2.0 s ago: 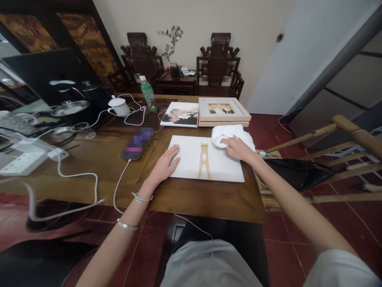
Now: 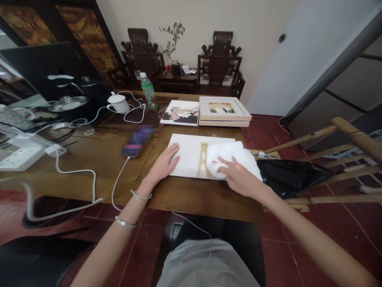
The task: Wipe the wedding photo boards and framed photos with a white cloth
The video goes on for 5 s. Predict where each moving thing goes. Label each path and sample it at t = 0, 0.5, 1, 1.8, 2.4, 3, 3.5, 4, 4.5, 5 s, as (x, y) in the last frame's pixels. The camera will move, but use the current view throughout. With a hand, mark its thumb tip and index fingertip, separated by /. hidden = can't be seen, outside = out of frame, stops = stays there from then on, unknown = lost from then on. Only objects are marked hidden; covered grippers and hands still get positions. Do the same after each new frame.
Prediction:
white cloth: (232, 160) (214, 144) (212, 177) (210, 143) (204, 149) (204, 160) (204, 145) (187, 157) (206, 144) (187, 133)
right hand: (232, 177)/(217, 176) (206, 159)/(196, 153) (200, 196)/(191, 195) (202, 157)/(192, 153) (198, 163)/(188, 160) (192, 178)/(186, 175) (194, 162)/(186, 158) (179, 175)/(171, 173) (198, 157)/(189, 154) (178, 141)/(170, 140)

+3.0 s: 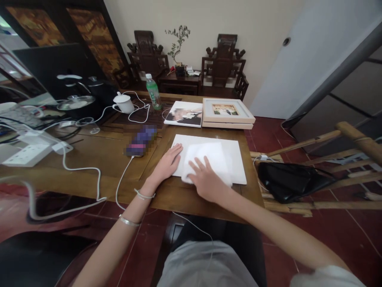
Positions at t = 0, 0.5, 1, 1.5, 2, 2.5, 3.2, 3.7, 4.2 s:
white cloth: (207, 162) (207, 146) (190, 158) (209, 145) (190, 134) (237, 146) (234, 143) (242, 182) (243, 162)
left hand: (181, 156)/(185, 148) (181, 156)/(186, 148) (170, 145)/(175, 138) (182, 154)/(184, 148) (181, 155)/(185, 148) (181, 155)/(184, 148) (181, 155)/(183, 148) (178, 154)/(179, 146) (177, 154)/(175, 146)
right hand: (195, 179)/(189, 176) (197, 163)/(188, 159) (182, 176)/(174, 174) (201, 158)/(192, 155) (181, 142)/(173, 140) (233, 159)/(221, 154) (229, 154)/(218, 149) (246, 207)/(227, 207) (244, 179)/(229, 174)

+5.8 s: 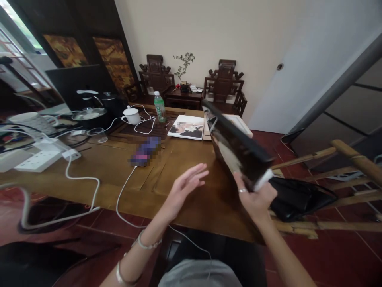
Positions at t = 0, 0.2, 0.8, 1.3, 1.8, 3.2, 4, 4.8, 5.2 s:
white cloth: (263, 179) (262, 191) (250, 191) (248, 173) (234, 190) stops
dark wedding photo board with white back: (235, 145) (253, 150) (208, 191) (186, 188) (175, 169) (173, 156) (176, 136) stops
white wedding portrait board: (187, 127) (187, 127) (187, 127) (187, 127) (187, 127) (185, 113) (182, 111) (185, 123) (186, 122)
left hand: (198, 178)/(201, 164) (200, 190)/(200, 180) (190, 226)/(193, 212) (172, 217)/(169, 218) (165, 195)/(164, 193) (167, 181)/(160, 174) (173, 148)/(170, 147) (183, 137)/(183, 136) (181, 132)/(183, 138)
right hand: (239, 173)/(246, 179) (254, 164)/(263, 159) (241, 167)/(235, 167) (244, 186)/(243, 194) (215, 181)/(214, 186) (194, 120)/(188, 117) (193, 118)/(187, 116) (187, 132)/(186, 128) (187, 139)/(186, 131)

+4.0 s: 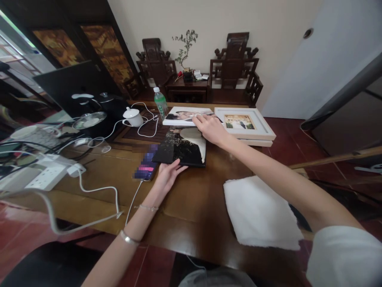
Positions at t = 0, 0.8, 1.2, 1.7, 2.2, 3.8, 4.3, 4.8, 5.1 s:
white cloth: (261, 211) (261, 211) (261, 211) (261, 211) (261, 211) (261, 211) (268, 210) (276, 207) (331, 226)
white wedding portrait board: (187, 117) (192, 127) stops
wood-framed golden wedding photo: (241, 122) (241, 122) (241, 122) (241, 122) (239, 124) (244, 140) (199, 174) (199, 178) (209, 188)
left hand: (181, 160)/(177, 158) (191, 142)/(190, 140) (188, 136)/(191, 141) (189, 134)/(190, 140) (189, 135)/(190, 140) (198, 140)/(203, 138) (160, 193)/(167, 183) (163, 195)/(170, 185) (176, 194)/(180, 188)
right hand: (201, 122)/(194, 118) (195, 136)/(194, 129) (195, 144)/(194, 134) (264, 129)/(273, 124) (262, 135)/(260, 134) (313, 166)/(301, 175) (257, 254)/(253, 245) (258, 219)/(255, 219) (352, 223)/(356, 246)

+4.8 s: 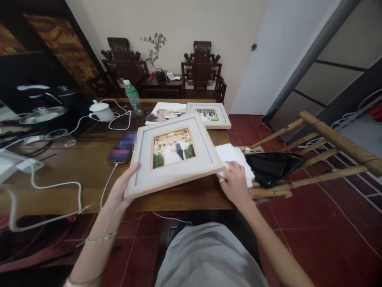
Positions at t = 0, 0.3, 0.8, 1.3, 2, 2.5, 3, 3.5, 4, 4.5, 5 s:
white cloth: (234, 162) (258, 156) (260, 143) (215, 149) (216, 146) (215, 146) (194, 130) (214, 128) (228, 158) (219, 134) (222, 159)
wood-framed golden wedding photo: (173, 150) (182, 155) (192, 153) (194, 152) (192, 149) stops
left hand: (141, 168)/(147, 162) (153, 166)/(157, 163) (168, 160)/(168, 161) (166, 156)/(162, 145) (170, 150)/(177, 141) (173, 147)/(176, 141) (167, 153)/(176, 142) (167, 152)/(175, 141) (169, 151)/(175, 142) stops
right hand: (221, 172)/(220, 173) (265, 147)/(270, 162) (255, 144)/(262, 139) (218, 163)/(201, 159) (215, 161)/(201, 156) (216, 162)/(201, 156) (192, 141)/(180, 139) (212, 137)/(202, 138) (232, 176)/(211, 171) (218, 146)/(206, 141) (222, 173)/(205, 168)

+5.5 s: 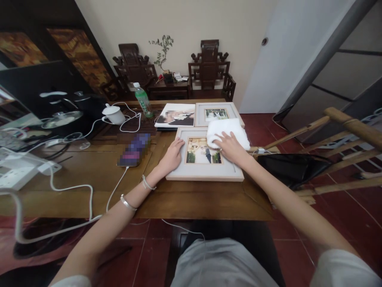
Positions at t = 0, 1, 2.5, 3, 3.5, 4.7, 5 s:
white cloth: (227, 134) (226, 134) (226, 145) (226, 142) (223, 148) (222, 129) (218, 156)
right hand: (224, 147)/(213, 142) (224, 148)/(211, 142) (226, 165)/(208, 159) (224, 158)/(210, 153) (222, 163)/(205, 156) (217, 143)/(204, 136) (217, 172)/(199, 170)

